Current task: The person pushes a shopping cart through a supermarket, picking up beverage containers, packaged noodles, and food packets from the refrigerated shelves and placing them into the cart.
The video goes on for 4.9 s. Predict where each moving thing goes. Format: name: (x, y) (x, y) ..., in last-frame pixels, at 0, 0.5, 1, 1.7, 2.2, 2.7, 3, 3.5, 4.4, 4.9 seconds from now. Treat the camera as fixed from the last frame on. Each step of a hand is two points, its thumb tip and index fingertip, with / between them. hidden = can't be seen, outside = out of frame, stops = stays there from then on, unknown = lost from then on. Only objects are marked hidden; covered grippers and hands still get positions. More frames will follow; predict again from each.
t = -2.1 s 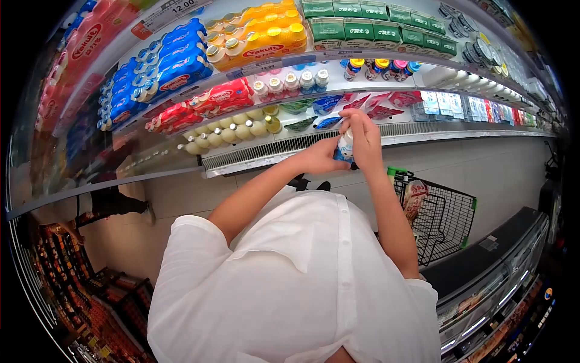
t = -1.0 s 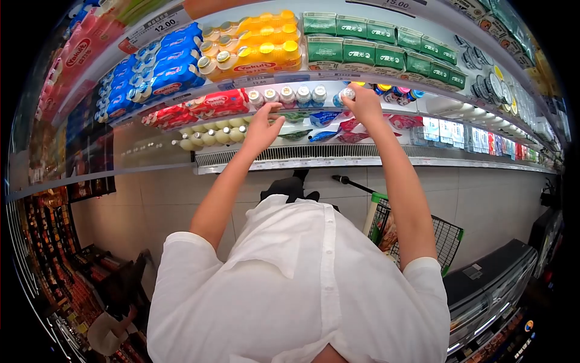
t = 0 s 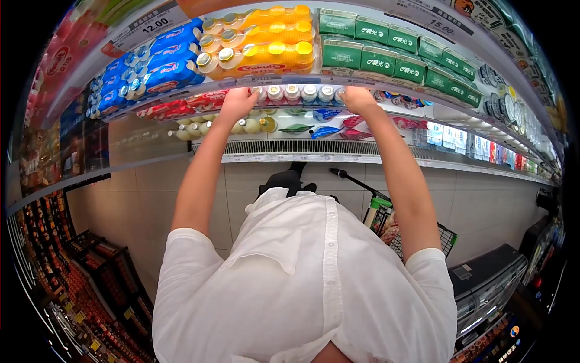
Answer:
small white and blue drink bottle: (341, 94) (341, 94) (358, 99) (343, 96) stops
black wire shopping cart with green trim: (397, 231) (397, 231) (397, 231) (397, 231) (401, 248) (399, 243) (396, 238) (388, 231) stops
red and clear food packet: (390, 228) (390, 228) (390, 228) (390, 228) (393, 231) (380, 226) (374, 215) (361, 206) stops
left hand: (259, 92)/(250, 92) (258, 93)/(249, 93) (259, 92)/(249, 94) (348, 169)/(359, 154) (357, 234)/(373, 231) (343, 239)/(353, 221) (334, 235)/(343, 219) (314, 232)/(322, 215) (306, 230)/(314, 210) (309, 232)/(316, 214)
right hand: (338, 94)/(345, 94) (338, 94)/(345, 91) (349, 107)/(359, 93) (410, 248)/(410, 244) (378, 243)/(389, 246) (360, 240)/(374, 240) (357, 234)/(379, 235) (351, 230)/(370, 229) (340, 224)/(369, 218) (348, 226)/(365, 221)

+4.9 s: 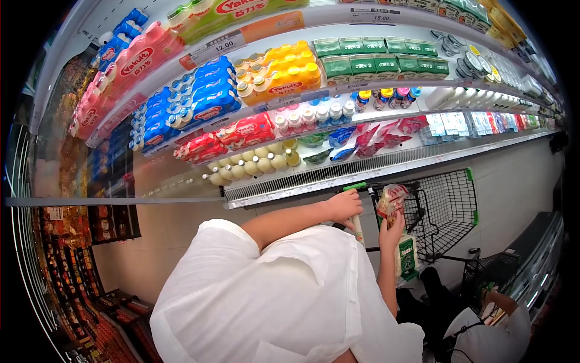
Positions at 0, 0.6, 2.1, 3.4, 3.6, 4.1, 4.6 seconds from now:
black wire shopping cart with green trim: (426, 221) (433, 212) (433, 212) (433, 212) (433, 212) (433, 212) (439, 217)
red and clear food packet: (391, 203) (394, 202) (404, 199) stops
yellow Yakult multipack: (281, 86) (285, 82) (308, 137) (410, 226) (413, 228) (411, 234) (411, 234)
green Yakult multipack: (237, 8) (237, 8) outside (403, 204) (406, 212) (409, 223) (418, 226)
left hand: (352, 229)/(354, 212) (297, 94)/(284, 68) (250, 9)/outside (412, 205)/(408, 197) (417, 211)/(411, 196) (417, 226)/(415, 210) (394, 212)/(385, 207)
right hand: (385, 220)/(399, 211) (367, 216)/(373, 205) (301, 161)/(302, 148) (407, 226)/(412, 230) (408, 228)/(420, 233) (400, 261)/(411, 263) (380, 274)/(389, 274)

